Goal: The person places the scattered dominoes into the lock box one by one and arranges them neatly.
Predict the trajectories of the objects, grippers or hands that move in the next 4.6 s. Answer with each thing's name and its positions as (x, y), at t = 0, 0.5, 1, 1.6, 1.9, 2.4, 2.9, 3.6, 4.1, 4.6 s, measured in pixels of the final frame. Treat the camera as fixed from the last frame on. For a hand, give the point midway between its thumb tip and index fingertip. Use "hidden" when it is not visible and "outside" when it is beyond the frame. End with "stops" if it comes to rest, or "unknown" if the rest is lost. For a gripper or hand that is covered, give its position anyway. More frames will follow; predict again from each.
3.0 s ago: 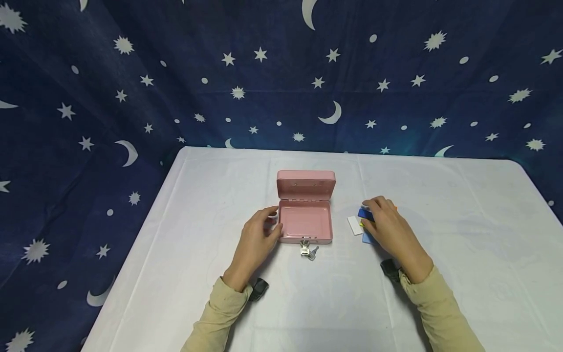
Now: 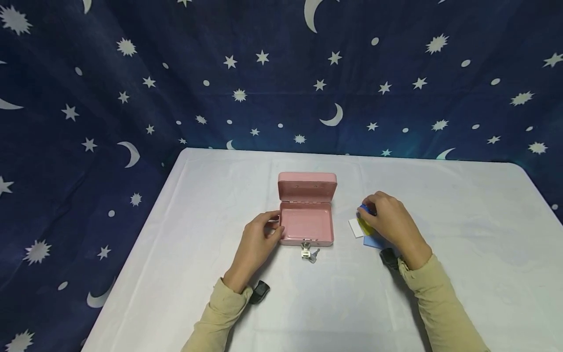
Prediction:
dark blue domino: (365, 209) (355, 211) (344, 213) (333, 214) (327, 214) (317, 215) (314, 216) stops
right hand: (365, 210) (354, 211) (342, 214) (329, 214) (323, 215) (316, 215) (311, 217) (310, 217) (310, 218) (317, 215)

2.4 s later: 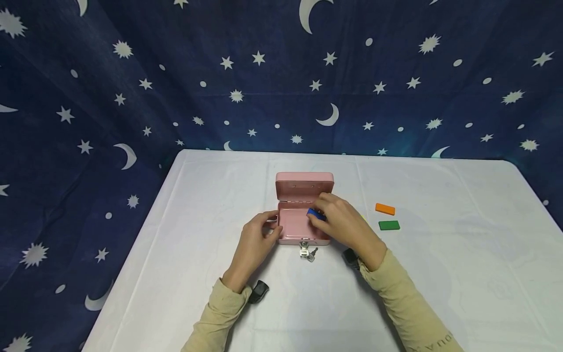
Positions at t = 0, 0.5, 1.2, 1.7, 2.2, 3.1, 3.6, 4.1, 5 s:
right hand: (313, 214) (308, 216) (308, 216) (308, 217) (315, 215) (332, 215) (340, 219) (346, 220) (351, 225)

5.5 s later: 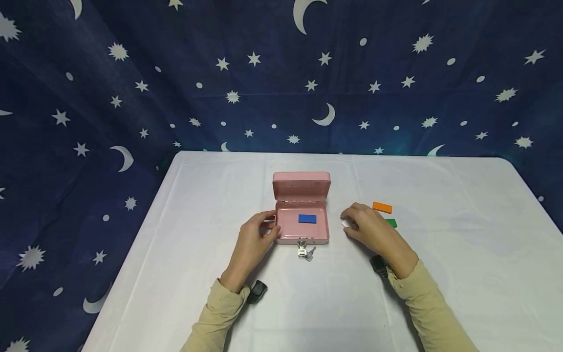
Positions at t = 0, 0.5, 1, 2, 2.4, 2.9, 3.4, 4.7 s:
white domino: (347, 224) (345, 225) (343, 224) (331, 219) (322, 219) (315, 218) (310, 220) (306, 224)
right hand: (346, 225) (346, 228) (343, 226) (329, 221) (321, 220) (313, 220) (307, 222) (306, 227)

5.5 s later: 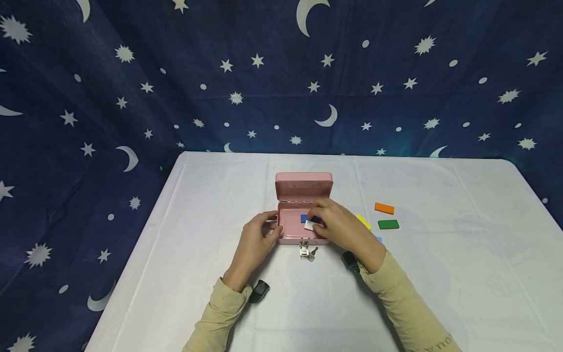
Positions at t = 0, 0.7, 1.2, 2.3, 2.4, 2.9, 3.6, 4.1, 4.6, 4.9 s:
yellow domino: (363, 221) (363, 221) (363, 221) (363, 221) (357, 221) (357, 220) (354, 219) (345, 216) (333, 215) (327, 215)
right hand: (314, 224) (322, 223) (333, 222) (351, 223) (351, 222) (356, 221) (354, 222) (345, 218) (331, 218) (324, 219)

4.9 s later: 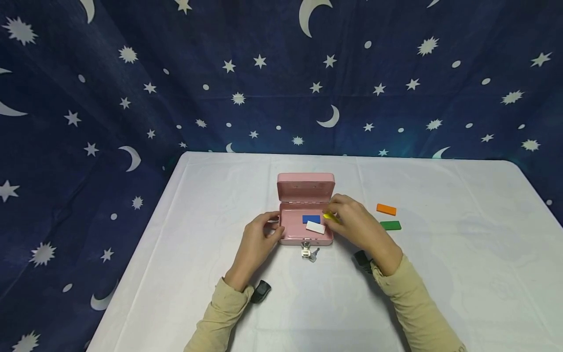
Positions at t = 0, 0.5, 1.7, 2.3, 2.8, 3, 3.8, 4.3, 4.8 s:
yellow domino: (329, 216) (322, 216) stops
right hand: (326, 219) (319, 219) (312, 220) (312, 219) (319, 220) (322, 220) (341, 223) (349, 225) (357, 232)

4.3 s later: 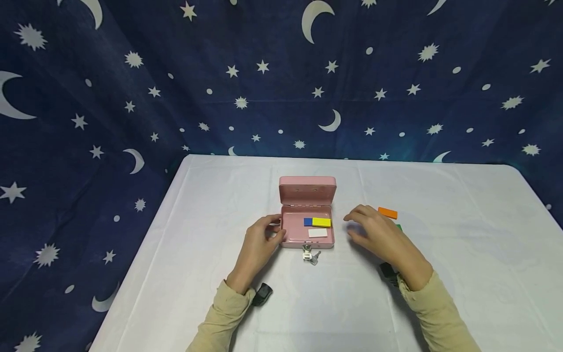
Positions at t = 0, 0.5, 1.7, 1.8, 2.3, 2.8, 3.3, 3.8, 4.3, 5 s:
light blue domino: hidden hidden (372, 243) (372, 243) (371, 242) (361, 235) (348, 229) (334, 224) (326, 224) (317, 225)
right hand: (350, 228) (358, 235) (369, 244) (370, 245) (369, 246) (359, 238) (346, 230) (332, 227) (322, 228) (313, 227)

